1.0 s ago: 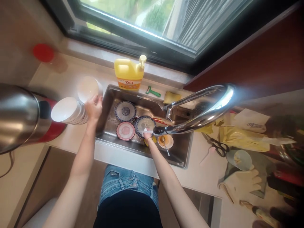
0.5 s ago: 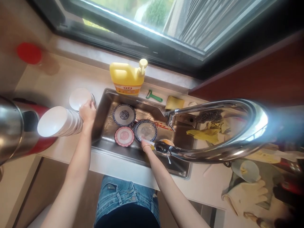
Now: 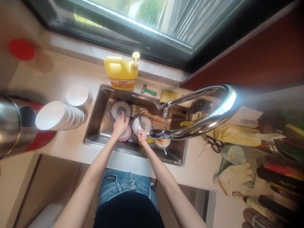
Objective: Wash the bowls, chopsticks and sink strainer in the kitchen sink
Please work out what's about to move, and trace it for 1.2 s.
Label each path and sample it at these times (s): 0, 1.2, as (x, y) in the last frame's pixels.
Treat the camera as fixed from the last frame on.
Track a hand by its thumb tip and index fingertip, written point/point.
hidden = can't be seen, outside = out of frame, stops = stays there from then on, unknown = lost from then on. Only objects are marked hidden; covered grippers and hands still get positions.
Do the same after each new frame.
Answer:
blue-and-white patterned dish: (142, 125) (148, 136)
left hand: (128, 118)/(122, 111) (133, 125)/(133, 121)
right hand: (138, 131)/(137, 129) (132, 124)/(133, 125)

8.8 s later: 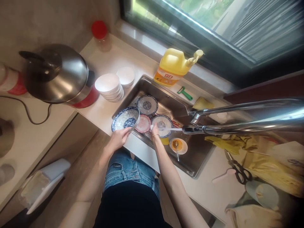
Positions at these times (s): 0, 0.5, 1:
blue-and-white patterned dish: (126, 120) (101, 117) (99, 111)
left hand: (129, 132)/(133, 129) (106, 129)/(110, 125) (108, 123)/(111, 117)
right hand: (155, 123)/(151, 126) (122, 104)/(120, 104) (162, 124)/(160, 122)

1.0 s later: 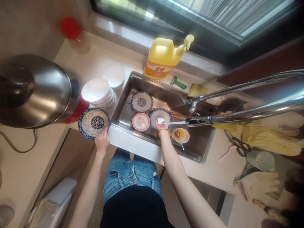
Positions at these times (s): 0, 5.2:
red-rimmed patterned plate: (141, 122) (155, 120)
left hand: (106, 133)/(107, 126) (161, 118)/(156, 111)

